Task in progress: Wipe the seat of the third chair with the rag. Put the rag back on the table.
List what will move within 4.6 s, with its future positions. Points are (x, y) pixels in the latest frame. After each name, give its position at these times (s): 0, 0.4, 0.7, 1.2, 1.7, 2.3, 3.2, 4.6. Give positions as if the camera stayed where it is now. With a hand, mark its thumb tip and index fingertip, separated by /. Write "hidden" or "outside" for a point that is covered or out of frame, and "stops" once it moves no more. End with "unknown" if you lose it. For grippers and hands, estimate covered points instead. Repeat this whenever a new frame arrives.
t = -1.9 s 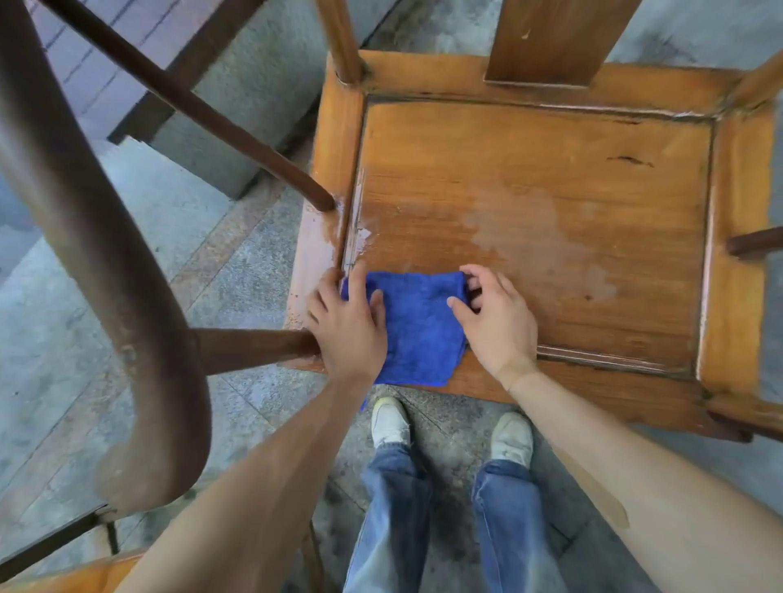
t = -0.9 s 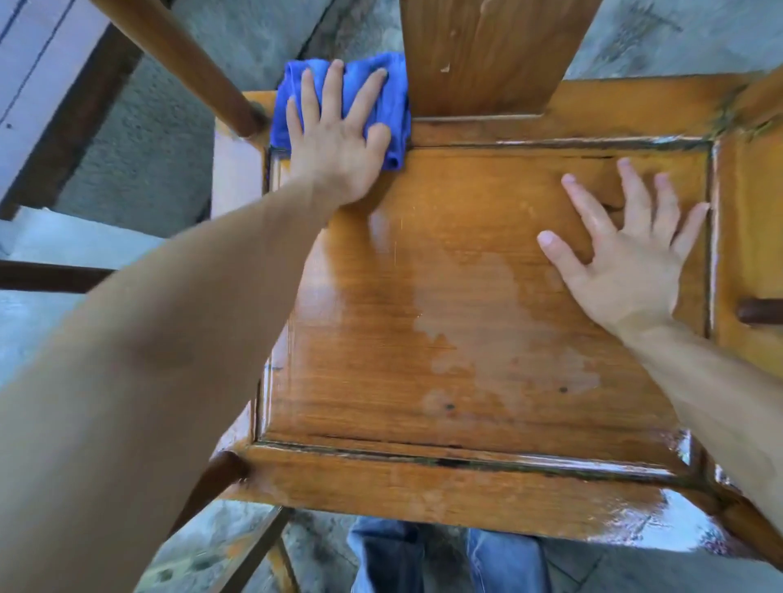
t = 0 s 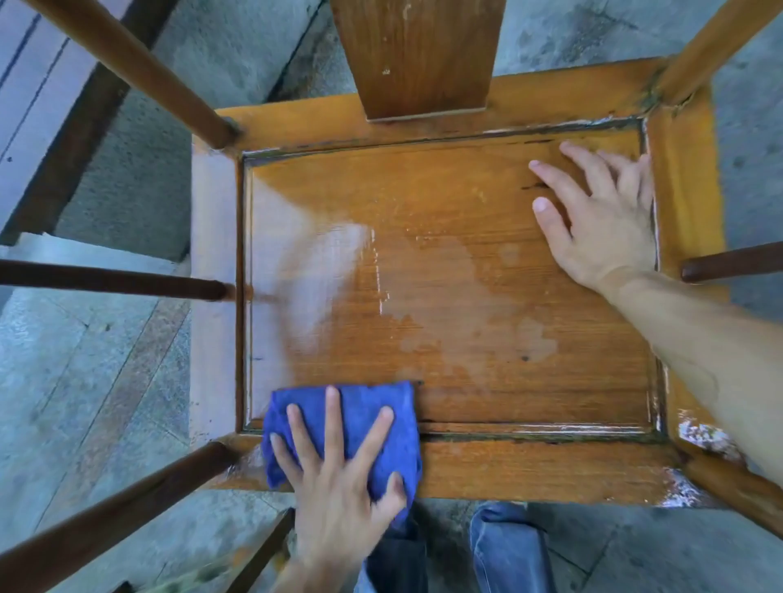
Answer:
blue rag: (345, 443) (479, 178) (516, 294) (312, 430) (559, 249) (325, 417) (621, 238) (396, 565)
left hand: (396, 458)/(384, 390) (538, 214)/(527, 155) (539, 347)/(566, 291) (381, 460)/(370, 401) (595, 301)/(613, 252) (378, 437)/(360, 385) (663, 304)/(671, 244) (326, 564)/(323, 563)
right hand: (546, 200)/(543, 168) (568, 190)/(573, 144) (571, 176)/(554, 157) (554, 192)/(551, 166) (581, 151)/(555, 153) (564, 199)/(560, 168) (608, 131)/(596, 116) (492, 568)/(484, 564)

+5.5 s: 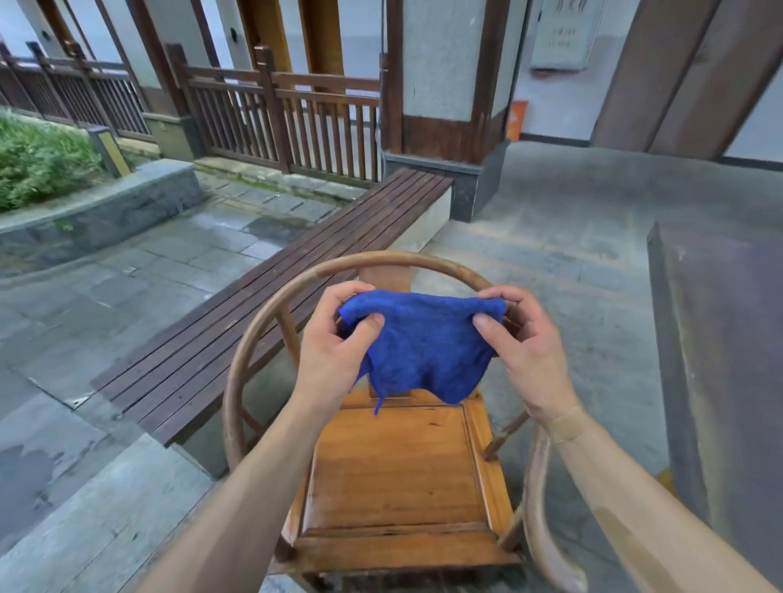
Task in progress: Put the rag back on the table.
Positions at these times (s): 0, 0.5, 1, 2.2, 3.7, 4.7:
blue rag: (423, 342) (608, 320) outside hidden hidden hidden
left hand: (375, 318)/(374, 295) (578, 286)/(573, 256) outside unknown
right hand: (477, 318)/(481, 298) (713, 306)/(740, 282) outside unknown

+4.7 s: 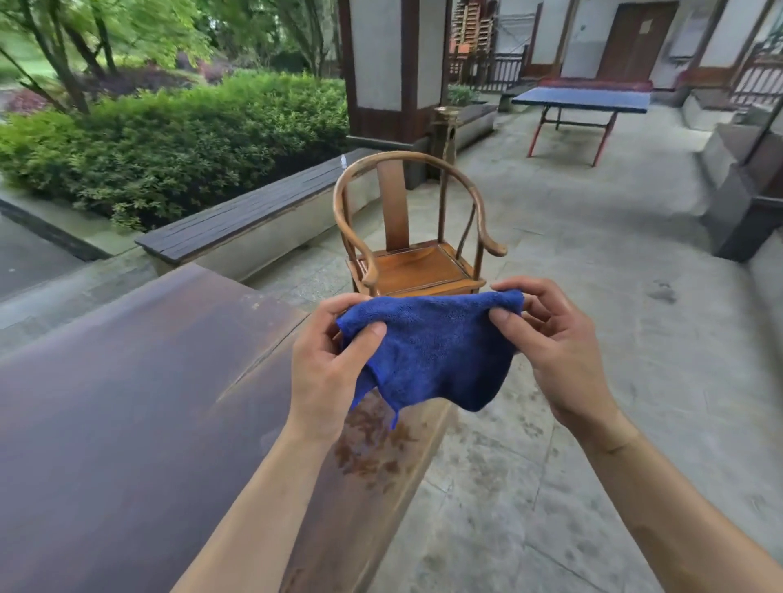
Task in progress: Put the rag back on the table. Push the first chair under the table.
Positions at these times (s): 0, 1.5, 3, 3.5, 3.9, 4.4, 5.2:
blue rag: (432, 346) (334, 317) (378, 425) (402, 389) (402, 389) (402, 389) hidden
left hand: (390, 326)/(382, 301) (287, 345)/(276, 334) (342, 453)/(329, 443) (346, 361)/(325, 348) (362, 316)/(322, 274) (369, 295)/(329, 260) (546, 255)/(527, 241)
right hand: (500, 308)/(500, 287) (341, 293)/(334, 276) (374, 386)/(363, 376) (376, 301)/(362, 293) (397, 272)/(375, 247) (408, 272)/(389, 244) (596, 253)/(592, 249)

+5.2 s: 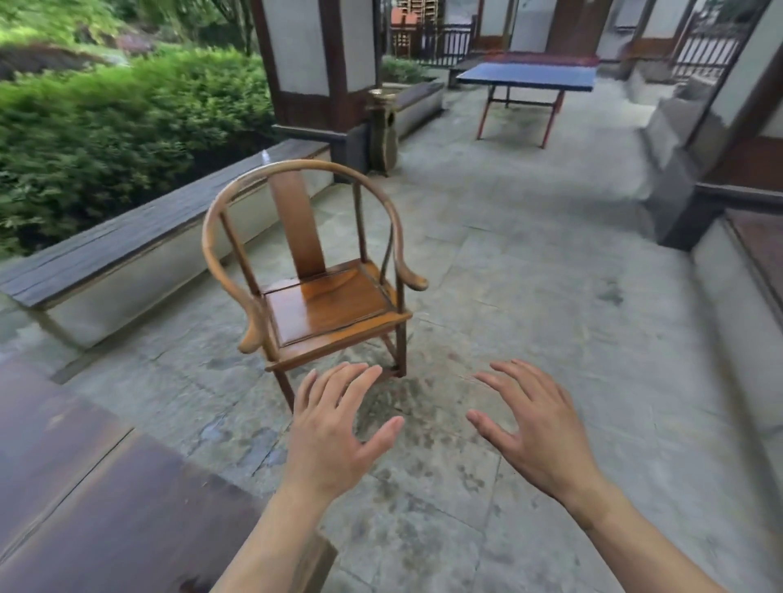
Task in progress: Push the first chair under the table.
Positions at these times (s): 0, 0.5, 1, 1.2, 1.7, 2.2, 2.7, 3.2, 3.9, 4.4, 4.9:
left hand: (400, 409)/(381, 370) (530, 328)/(503, 306) (522, 255)/(503, 245) (515, 231)/(498, 224) (501, 198)/(487, 192) (494, 155)/(481, 154) (452, 131)/(440, 132) (418, 121)/(408, 121) (361, 113)/(349, 117) (315, 125)/(305, 132) (316, 139)/(316, 148)
right hand: (482, 404)/(485, 375) (590, 331)/(587, 320) (562, 255)/(564, 251) (552, 226)/(555, 226) (529, 187)/(530, 190) (513, 152)/(511, 154) (465, 129)/(464, 130) (428, 116)/(426, 116) (364, 110)/(357, 111) (312, 121)/(302, 125) (304, 136)/(295, 142)

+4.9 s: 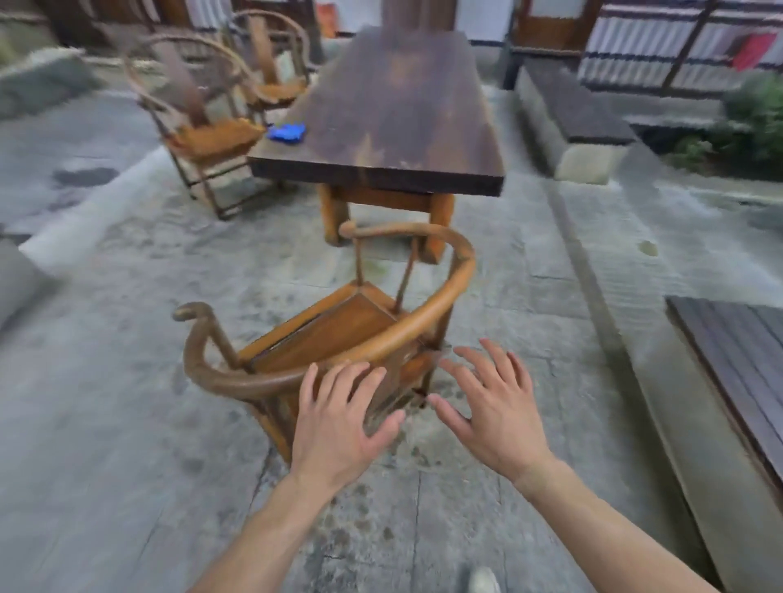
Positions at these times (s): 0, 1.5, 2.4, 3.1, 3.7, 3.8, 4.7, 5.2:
wooden round-back armchair: (336, 348) (346, 363) (344, 360) (337, 350) (329, 316) (326, 307) (317, 286) (315, 285)
left hand: (396, 406)/(377, 375) (364, 427)/(345, 415) (341, 424)/(326, 424) (319, 406)/(309, 399) (288, 356)/(286, 346) (284, 344)/(283, 334) (273, 313)/(274, 304) (274, 313)/(267, 305)
right hand: (435, 392)/(447, 366) (414, 388)/(413, 369) (394, 377)/(393, 366) (376, 369)/(377, 354) (349, 342)/(358, 331) (343, 334)/(353, 323) (327, 315)/(341, 307) (324, 315)/(334, 301)

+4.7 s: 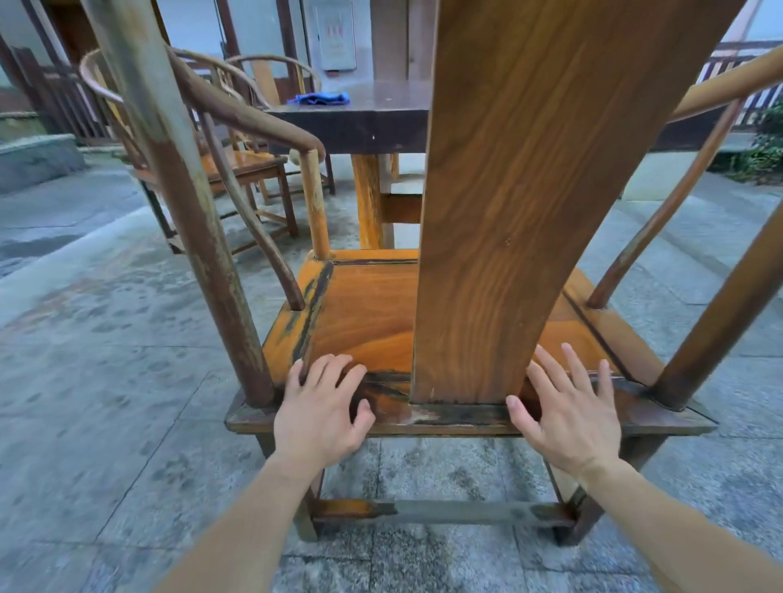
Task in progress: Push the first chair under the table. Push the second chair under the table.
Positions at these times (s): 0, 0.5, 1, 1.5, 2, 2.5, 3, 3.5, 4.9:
wooden round-back armchair: (453, 324) (462, 319) (470, 291) (470, 291) (470, 291) (470, 291) (470, 291) (470, 291) hidden
left hand: (359, 401)/(355, 376) (369, 401)/(341, 380) (479, 68)/(357, 147) unknown
right hand: (511, 395)/(526, 370) (512, 396)/(515, 356) outside unknown

